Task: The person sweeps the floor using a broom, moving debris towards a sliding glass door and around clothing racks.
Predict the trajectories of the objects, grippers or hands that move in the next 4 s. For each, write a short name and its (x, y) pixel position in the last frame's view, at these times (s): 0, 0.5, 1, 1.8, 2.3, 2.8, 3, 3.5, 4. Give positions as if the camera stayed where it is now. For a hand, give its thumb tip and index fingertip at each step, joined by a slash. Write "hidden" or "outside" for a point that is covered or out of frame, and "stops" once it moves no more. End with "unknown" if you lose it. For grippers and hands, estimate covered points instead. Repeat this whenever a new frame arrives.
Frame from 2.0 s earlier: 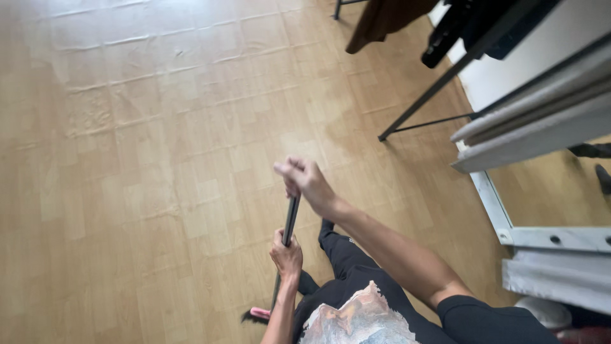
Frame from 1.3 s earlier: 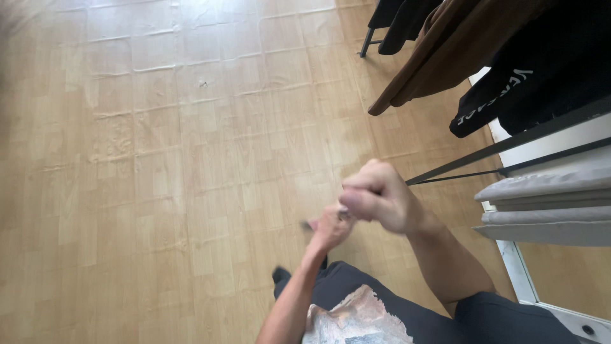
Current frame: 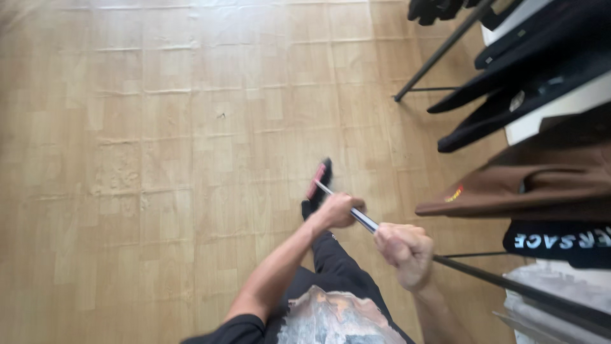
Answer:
long-handled broom with pink head: (349, 208) (384, 156) (399, 150) (443, 190) (395, 89) (451, 165) (400, 103) (427, 123) (367, 7)
left hand: (353, 213)/(357, 209) (414, 176)/(409, 173) (390, 166)/(393, 164) (444, 200)/(452, 201) (409, 109)/(409, 107) (434, 175)/(450, 171) (403, 128)/(411, 122) (430, 146)/(437, 144) (380, 41)/(375, 42)
right hand: (395, 238)/(397, 257) (526, 277)/(510, 285) (418, 199)/(417, 216) (476, 169)/(466, 195) (475, 182)/(459, 200) (494, 182)/(482, 194) (436, 163)/(424, 176) (532, 76)/(496, 114) (426, 22)/(415, 51)

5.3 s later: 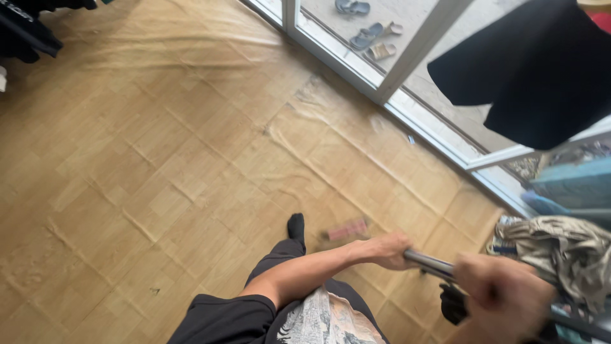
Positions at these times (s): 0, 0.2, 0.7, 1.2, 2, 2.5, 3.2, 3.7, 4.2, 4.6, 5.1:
long-handled broom with pink head: (405, 253) (374, 223) (310, 85) (358, 78) (361, 4) outside outside outside outside (211, 46) (98, 57)
left hand: (419, 267)/(406, 263) (387, 240)/(376, 237) (342, 103)/(330, 114) (363, 106)/(360, 107) (370, 39)/(364, 43) outside outside outside outside/(190, 6) (208, 62)/(220, 66) (107, 71)/(126, 82)
right hand: (527, 279)/(493, 302) (410, 194)/(402, 218) (416, 86)/(407, 111) (403, 17)/(401, 45) outside outside outside outside outside outside (99, 10)/(116, 8)

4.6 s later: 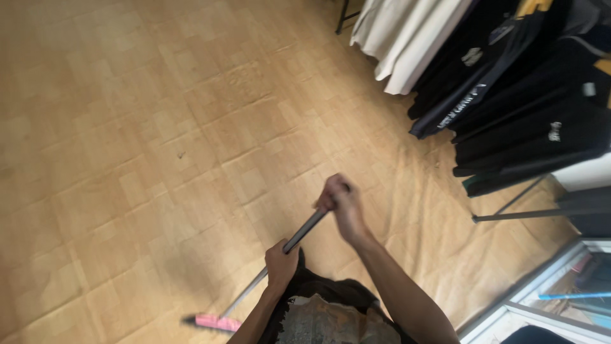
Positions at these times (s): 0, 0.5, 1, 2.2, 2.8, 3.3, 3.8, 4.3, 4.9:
long-handled broom with pink head: (280, 256) (288, 140) (297, 171) (263, 3) (220, 44) outside outside outside outside
left hand: (300, 241)/(294, 252) (305, 141)/(293, 154) (303, 169)/(303, 175) (288, 24)/(280, 34) (235, 60)/(235, 66) outside outside outside outside
right hand: (336, 178)/(334, 192) (287, 157)/(302, 172) (301, 92)/(309, 110) outside outside outside outside outside outside

